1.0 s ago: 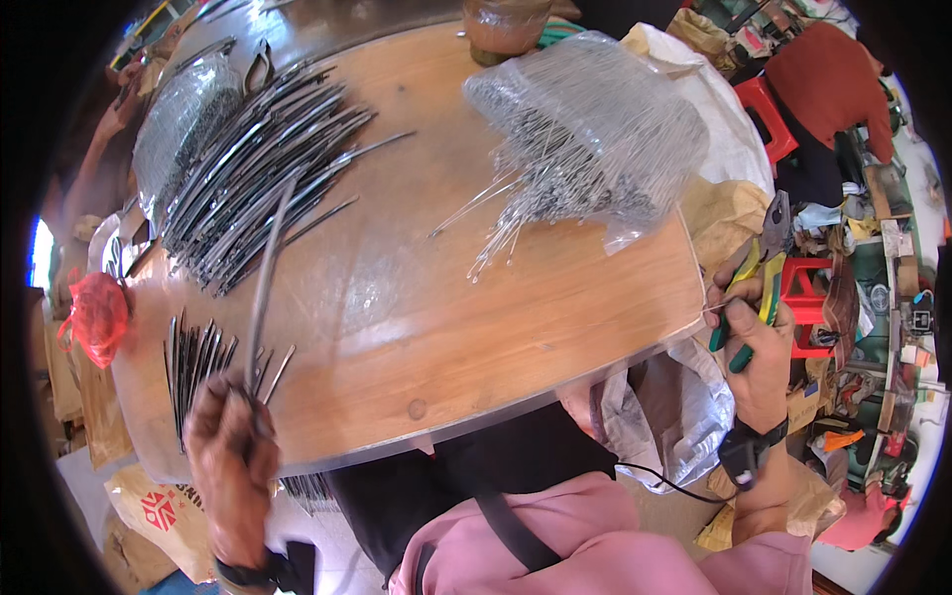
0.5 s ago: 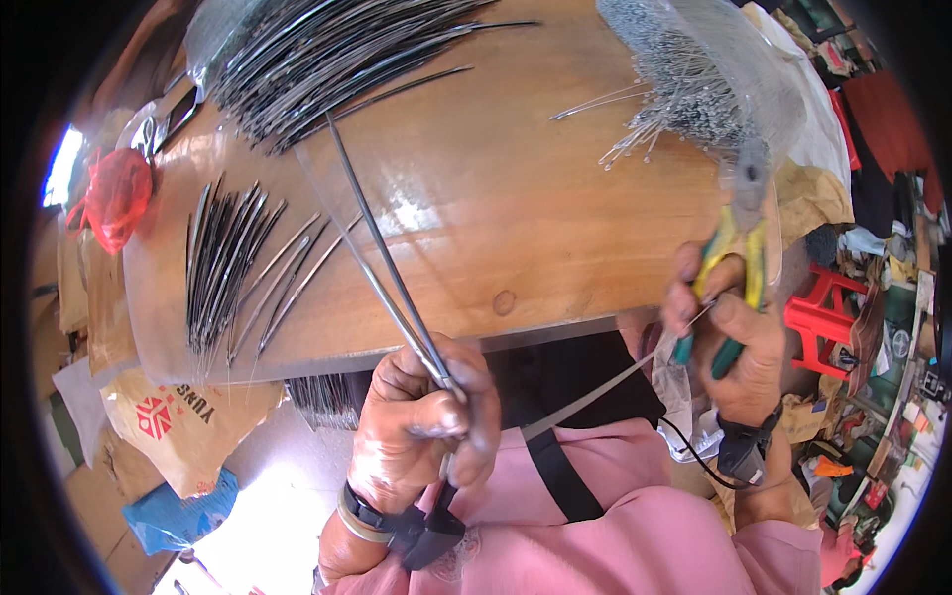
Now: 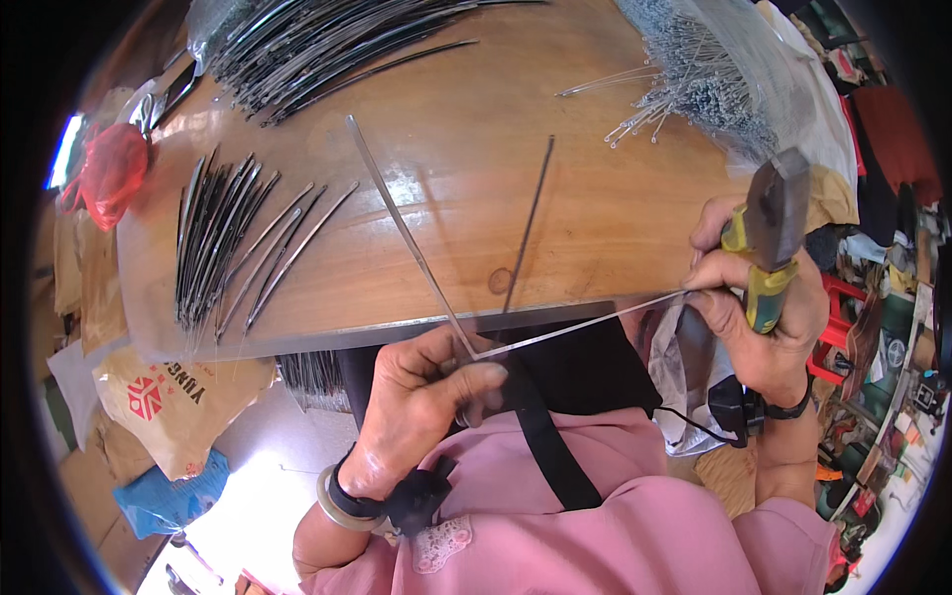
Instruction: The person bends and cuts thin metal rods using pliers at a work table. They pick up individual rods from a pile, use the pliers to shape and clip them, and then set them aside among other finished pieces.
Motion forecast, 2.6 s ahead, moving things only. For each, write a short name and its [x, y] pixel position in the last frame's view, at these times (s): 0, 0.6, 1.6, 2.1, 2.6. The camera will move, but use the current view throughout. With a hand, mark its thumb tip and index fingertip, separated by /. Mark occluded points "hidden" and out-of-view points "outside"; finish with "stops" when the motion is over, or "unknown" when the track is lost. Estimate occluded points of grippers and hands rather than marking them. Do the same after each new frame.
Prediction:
yellow-green handled pliers: [771, 238] [544, 305] [598, 348] [494, 299] [548, 69]
dark hinged metal rod: [434, 290] [478, 290] [553, 294] [419, 238] hidden
thin silver wire: [583, 323] [539, 359] hidden hidden hidden
left hand: [494, 372]/[498, 357] [521, 411]/[524, 402] [518, 361]/[513, 353] [411, 303]/[397, 290] [241, 266]/[226, 231]
right hand: [694, 291]/[706, 267] [609, 329]/[597, 301] [615, 403]/[609, 350] [558, 371]/[561, 313] [622, 97]/[621, 87]

